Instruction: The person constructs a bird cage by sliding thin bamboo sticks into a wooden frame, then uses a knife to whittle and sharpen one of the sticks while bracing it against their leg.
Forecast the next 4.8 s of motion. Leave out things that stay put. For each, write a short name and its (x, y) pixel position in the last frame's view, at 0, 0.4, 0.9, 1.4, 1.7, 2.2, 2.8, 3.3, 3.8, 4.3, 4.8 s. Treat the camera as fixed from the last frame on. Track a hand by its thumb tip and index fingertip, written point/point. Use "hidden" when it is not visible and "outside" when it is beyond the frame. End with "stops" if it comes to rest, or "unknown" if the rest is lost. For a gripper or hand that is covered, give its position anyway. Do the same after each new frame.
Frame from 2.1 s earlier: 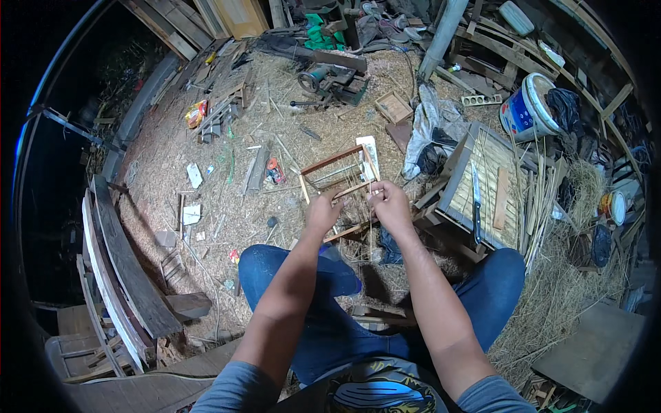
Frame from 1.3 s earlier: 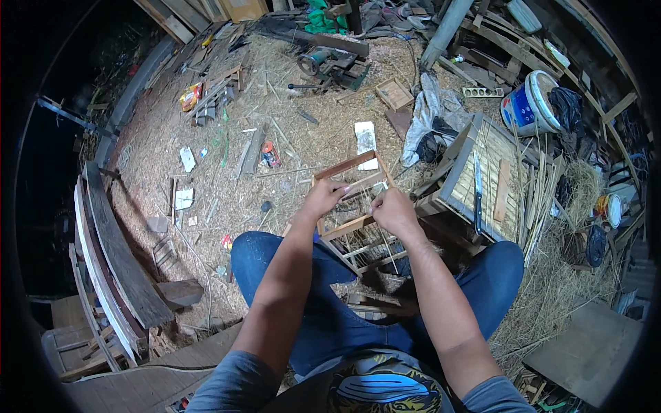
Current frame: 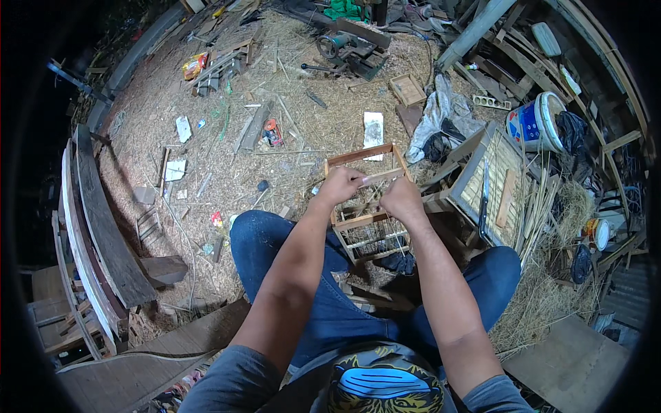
wooden bird cage frame: (368, 200) (368, 200) (370, 201) (373, 199) (370, 199) (372, 200) (372, 201) (371, 200) (371, 198) (367, 182) (358, 168)
thin bamboo stick: (368, 205) (368, 204) (368, 201) (368, 200) (365, 198) (366, 198) (366, 199) (366, 198) (367, 195) (381, 193) (384, 177)
left hand: (366, 180)/(365, 177) (366, 179)/(364, 177) (366, 181)/(365, 177) (366, 181)/(367, 177) (366, 181)/(365, 177) (369, 181)/(367, 178) (369, 182)/(367, 179) (368, 183)/(367, 180) (364, 179)/(365, 176) (360, 167)/(362, 164) (365, 163)/(365, 164)
right hand: (386, 196)/(389, 196) (384, 198)/(389, 195) (382, 194)/(388, 192) (383, 195)/(389, 192) (385, 199)/(390, 194) (384, 200)/(390, 198) (382, 198)/(386, 195) (379, 196)/(384, 193) (380, 201)/(387, 198) (393, 210)/(398, 212) (401, 213)/(407, 217)

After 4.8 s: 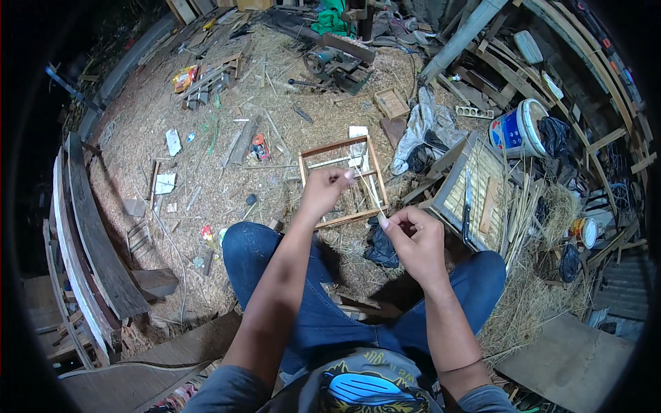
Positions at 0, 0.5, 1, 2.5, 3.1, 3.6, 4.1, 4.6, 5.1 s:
thin bamboo stick: (370, 190) (360, 191) (356, 220) (308, 261) (304, 253) stops
knife with black handle: (467, 205) (467, 205) (472, 206) (328, 198) (320, 258) (312, 270) (315, 261) (312, 268) (320, 253)
left hand: (352, 177)/(353, 178) (375, 232)/(381, 224) (358, 248)/(361, 240) (306, 282)/(310, 281) (298, 279)/(294, 284) stops
right hand: (387, 222)/(393, 227) (381, 245)/(385, 240) (465, 210)/(479, 211) (308, 219)/(313, 227) (340, 273)/(323, 261) (338, 276)/(317, 266) (342, 272)/(320, 262) (339, 273)/(320, 263) (343, 268)/(324, 256)

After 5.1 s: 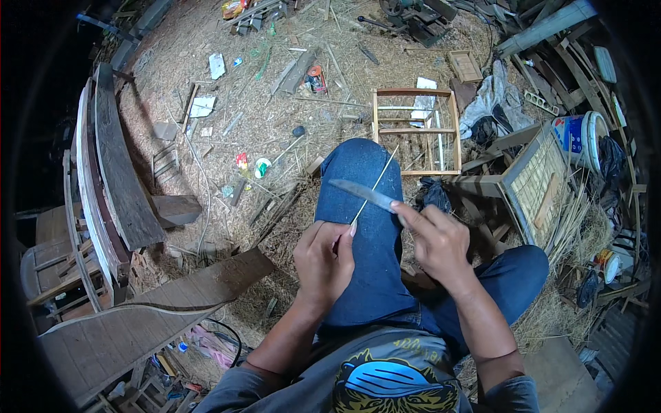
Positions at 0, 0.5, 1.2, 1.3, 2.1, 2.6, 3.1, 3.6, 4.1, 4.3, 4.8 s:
knife with black handle: (388, 203) (386, 210) (379, 220) (396, 198) (394, 205) (389, 211) (376, 223) (390, 205) (387, 211) (392, 205) (389, 213)
right hand: (408, 226)/(393, 208) (403, 234)/(386, 219) (413, 232)/(394, 212) (416, 232)/(396, 212) (414, 227)/(399, 208) (412, 230)/(395, 214) (407, 238)/(386, 220) (412, 230)/(393, 212) stops

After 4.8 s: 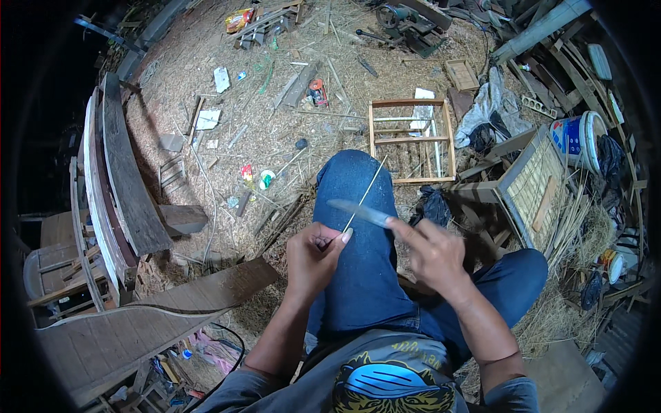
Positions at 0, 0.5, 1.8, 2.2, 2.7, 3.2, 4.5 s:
knife with black handle: (384, 220) (389, 216) (398, 203) (393, 210) (389, 211) (377, 221) (380, 223)

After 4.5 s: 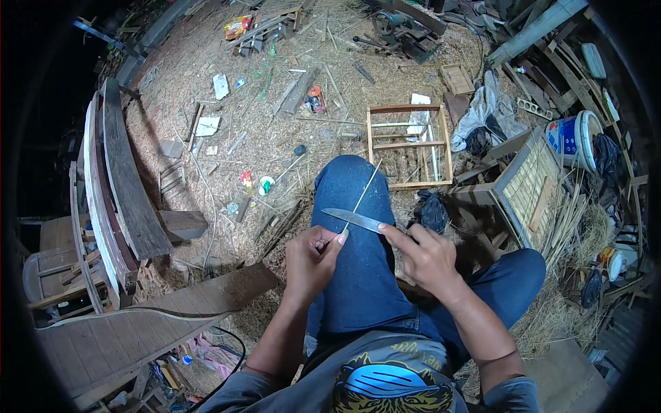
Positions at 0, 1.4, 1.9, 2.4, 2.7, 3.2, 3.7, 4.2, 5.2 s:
thin bamboo stick: (354, 211) (352, 208) (352, 208) (350, 209) (350, 209) (350, 210) (355, 200) (358, 190) (357, 191)
knife with black handle: (378, 226) (383, 216) (376, 222) (375, 223) (385, 210) (390, 204) (381, 213) (376, 207) (387, 200)
left hand: (340, 235)/(334, 245) (337, 234)/(335, 242) (337, 234)/(334, 242) (336, 232)/(334, 243) (335, 231)/(333, 243) (334, 234)/(331, 244) (340, 223)/(334, 229) (342, 209)/(336, 215) (343, 214)/(336, 219)
right hand: (409, 238)/(388, 221) (404, 240)/(387, 220) (407, 236)/(386, 218) (404, 237)/(385, 219) (408, 231)/(389, 212) (410, 228)/(392, 208) (401, 234)/(384, 215) (398, 223)/(382, 206) (397, 225)/(386, 208)

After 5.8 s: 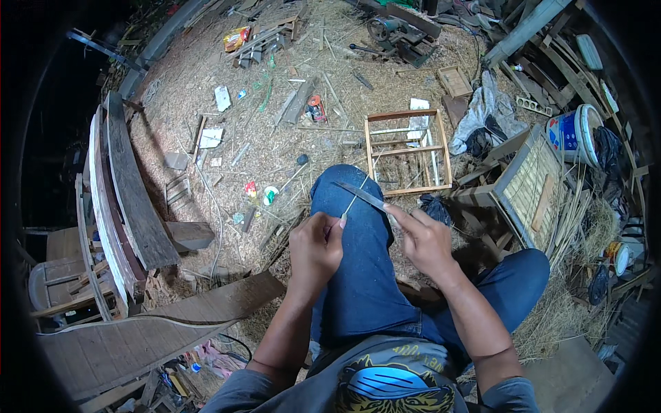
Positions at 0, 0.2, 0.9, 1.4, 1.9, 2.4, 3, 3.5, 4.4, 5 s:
thin bamboo stick: (354, 198) (353, 200) (353, 201) (349, 205) (346, 205) (346, 205) (343, 206) (340, 205) (343, 202) (474, 174)
knife with black handle: (382, 205) (376, 214) (385, 207) (377, 213) (372, 221) (374, 217) (401, 190) (365, 220) (403, 180) (487, 180)
left hand: (341, 221)/(334, 229) (341, 218)/(334, 227) (341, 221)/(333, 232) (335, 225)/(328, 239) (332, 225)/(330, 238) (332, 225)/(331, 240) (329, 226)/(330, 242) (328, 226)/(327, 245) (330, 219)/(332, 238) (465, 199)/(466, 207)
right hand: (402, 230)/(384, 210) (399, 231)/(380, 214) (402, 226)/(388, 208) (398, 233)/(377, 216) (394, 234)/(379, 218) (402, 229)/(381, 211) (408, 211)/(397, 194) (392, 228)/(374, 213) (413, 200)/(402, 179) (483, 208)/(491, 186)

